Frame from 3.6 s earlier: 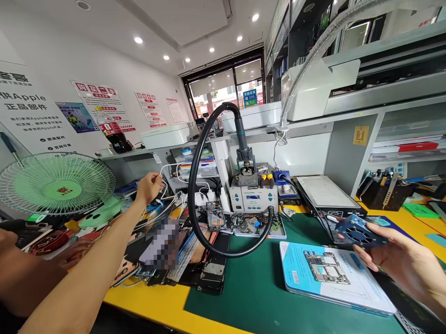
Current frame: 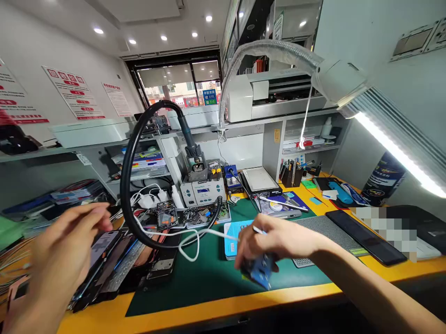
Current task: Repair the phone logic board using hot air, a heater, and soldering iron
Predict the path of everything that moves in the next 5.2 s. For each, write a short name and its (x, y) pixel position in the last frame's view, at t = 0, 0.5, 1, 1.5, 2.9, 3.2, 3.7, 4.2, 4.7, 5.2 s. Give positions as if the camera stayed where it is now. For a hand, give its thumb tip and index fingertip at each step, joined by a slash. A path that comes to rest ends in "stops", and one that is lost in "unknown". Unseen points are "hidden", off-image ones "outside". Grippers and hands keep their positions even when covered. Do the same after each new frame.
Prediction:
small blue cooling fan: (259, 270) (263, 223) (265, 198) (252, 201) (249, 205) (248, 206) (246, 204) (249, 205) (249, 209) (250, 210)
white USB cable with yellow tag: (190, 239) (205, 244) (209, 215) (210, 205) (211, 205) (209, 206) (204, 208) (207, 202) (204, 206) (206, 212)
left hand: (110, 211)/(104, 207) (274, 273)/(255, 300) (244, 212)/(247, 212) (235, 210)/(234, 225) (238, 218)/(240, 217) (238, 218)/(241, 217) (235, 214)/(237, 214) (240, 225)/(239, 231) (237, 221)/(240, 208) (237, 220)/(242, 207)
right hand: (249, 254)/(240, 271) outside (266, 185)/(259, 193) (257, 195)/(246, 198) (250, 220)/(251, 193) (249, 221)/(250, 194) (247, 216)/(247, 193) (251, 201)/(246, 202) (253, 206)/(243, 206) (252, 214)/(243, 206)

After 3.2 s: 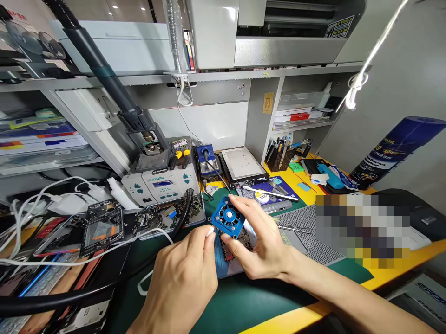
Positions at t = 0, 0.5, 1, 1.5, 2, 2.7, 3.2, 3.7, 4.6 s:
small blue cooling fan: (229, 218) (225, 213) (229, 213) (230, 223) (232, 224) (235, 225) (236, 225) (239, 224) (242, 198)
white USB cable with yellow tag: (150, 234) (140, 238) (142, 229) (140, 233) (139, 251) (152, 211) stops
phone logic board: (233, 250) (233, 250) (233, 250) (233, 250) (233, 250) (233, 250) (233, 250) (233, 250) (225, 234)
left hand: (211, 238)/(216, 235) (207, 229)/(211, 227) (214, 252)/(213, 264) (211, 239)/(214, 218) (210, 238)/(217, 218) (213, 241)/(224, 224) (220, 238)/(224, 224) (224, 244)/(221, 217) (220, 240)/(215, 217)
right hand: (230, 239)/(232, 200) (226, 232)/(226, 196) (233, 208)/(225, 206) (236, 220)/(220, 215) (235, 235)/(220, 214) (237, 231)/(222, 226) (236, 222)/(231, 234) (240, 214)/(245, 232) (240, 202)/(238, 183)

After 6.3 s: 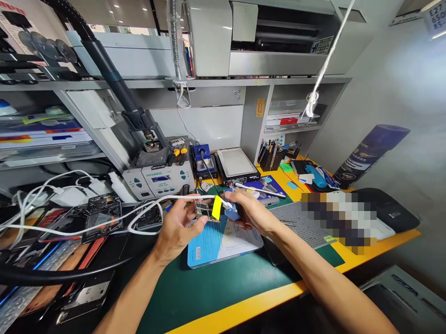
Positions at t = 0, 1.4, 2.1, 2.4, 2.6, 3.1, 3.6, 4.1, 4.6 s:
small blue cooling fan: hidden (223, 206) (232, 196) (230, 198) stops
left hand: (210, 217)/(203, 199) (212, 206)/(215, 199) (191, 195)/(206, 193) (194, 195)/(209, 193) (195, 196)/(209, 196) (192, 196)/(208, 195) (192, 197)/(209, 198) (195, 195)/(208, 194) (194, 195)/(207, 188)

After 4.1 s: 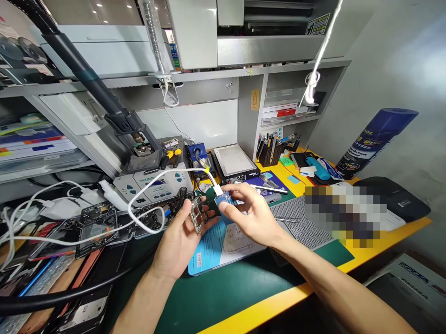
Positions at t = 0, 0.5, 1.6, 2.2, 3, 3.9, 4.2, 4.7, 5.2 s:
left hand: (190, 200)/(205, 197) (189, 199)/(203, 190) (198, 211)/(205, 199) (193, 201)/(202, 204) (194, 209)/(201, 206) (197, 207)/(201, 205) (196, 206)/(196, 204) (197, 205)/(203, 198) (199, 207)/(205, 197)
right hand: (222, 204)/(220, 190) (223, 204)/(221, 188) (224, 210)/(220, 189) (223, 209)/(221, 189) (219, 214)/(218, 192) (220, 217)/(218, 192) (219, 216)/(221, 188) (218, 215)/(222, 186) (219, 205)/(224, 185)

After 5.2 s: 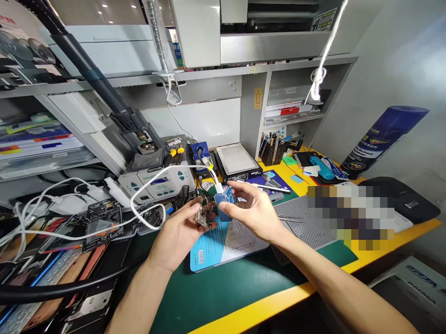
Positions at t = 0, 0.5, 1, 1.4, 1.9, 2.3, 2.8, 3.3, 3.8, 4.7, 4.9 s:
small blue cooling fan: (224, 202) (222, 204) (223, 202) (228, 190) (227, 184) (218, 199) (211, 206) (221, 196) (219, 197) (216, 198) (218, 195)
phone logic board: (206, 212) (200, 212) (202, 209) (210, 202) (204, 195) (200, 198) (200, 200) (204, 199) stops
left hand: (200, 205)/(207, 195) (196, 203)/(202, 199) (197, 203)/(204, 193) (205, 197)/(213, 190) (202, 186)/(208, 186) (202, 186)/(204, 189) (199, 181)/(206, 190) (202, 186)/(209, 186) (197, 190)/(211, 186) (200, 189)/(209, 187) (202, 190)/(205, 190)
right hand: (221, 203)/(226, 184) (218, 212)/(221, 186) (219, 206)/(224, 185) (224, 192)/(229, 176) (222, 189)/(227, 168) (214, 207)/(218, 179) (209, 214)/(213, 187) (218, 202)/(224, 177) (216, 204)/(221, 178) stops

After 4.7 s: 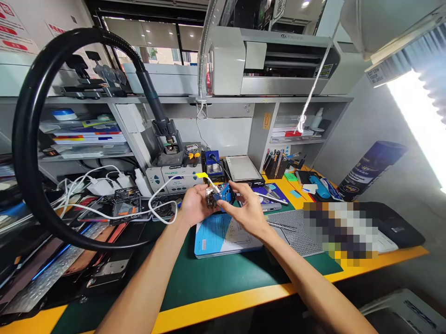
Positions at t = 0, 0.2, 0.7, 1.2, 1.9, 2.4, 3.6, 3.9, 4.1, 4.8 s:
small blue cooling fan: (224, 195) (226, 192) (232, 191) (235, 198) (224, 216) (223, 219) (225, 216) (224, 215) stops
phone logic board: (212, 197) (214, 198) (209, 195) (219, 218) (217, 228) stops
left hand: (210, 187)/(218, 187) (212, 189)/(215, 188) (210, 183)/(215, 184) (227, 229)/(225, 201) (214, 236)/(214, 211) (215, 231)/(216, 207) (216, 230)/(219, 205) (214, 228)/(217, 205) (216, 228)/(218, 206) (216, 222)/(213, 201)
right hand: (222, 200)/(228, 180) (222, 198)/(228, 178) (228, 195)/(234, 177) (233, 204)/(233, 186) (225, 229)/(221, 206) (224, 231)/(217, 207) (228, 226)/(221, 203) (228, 227)/(220, 204) (227, 228)/(219, 204) (224, 228)/(219, 199)

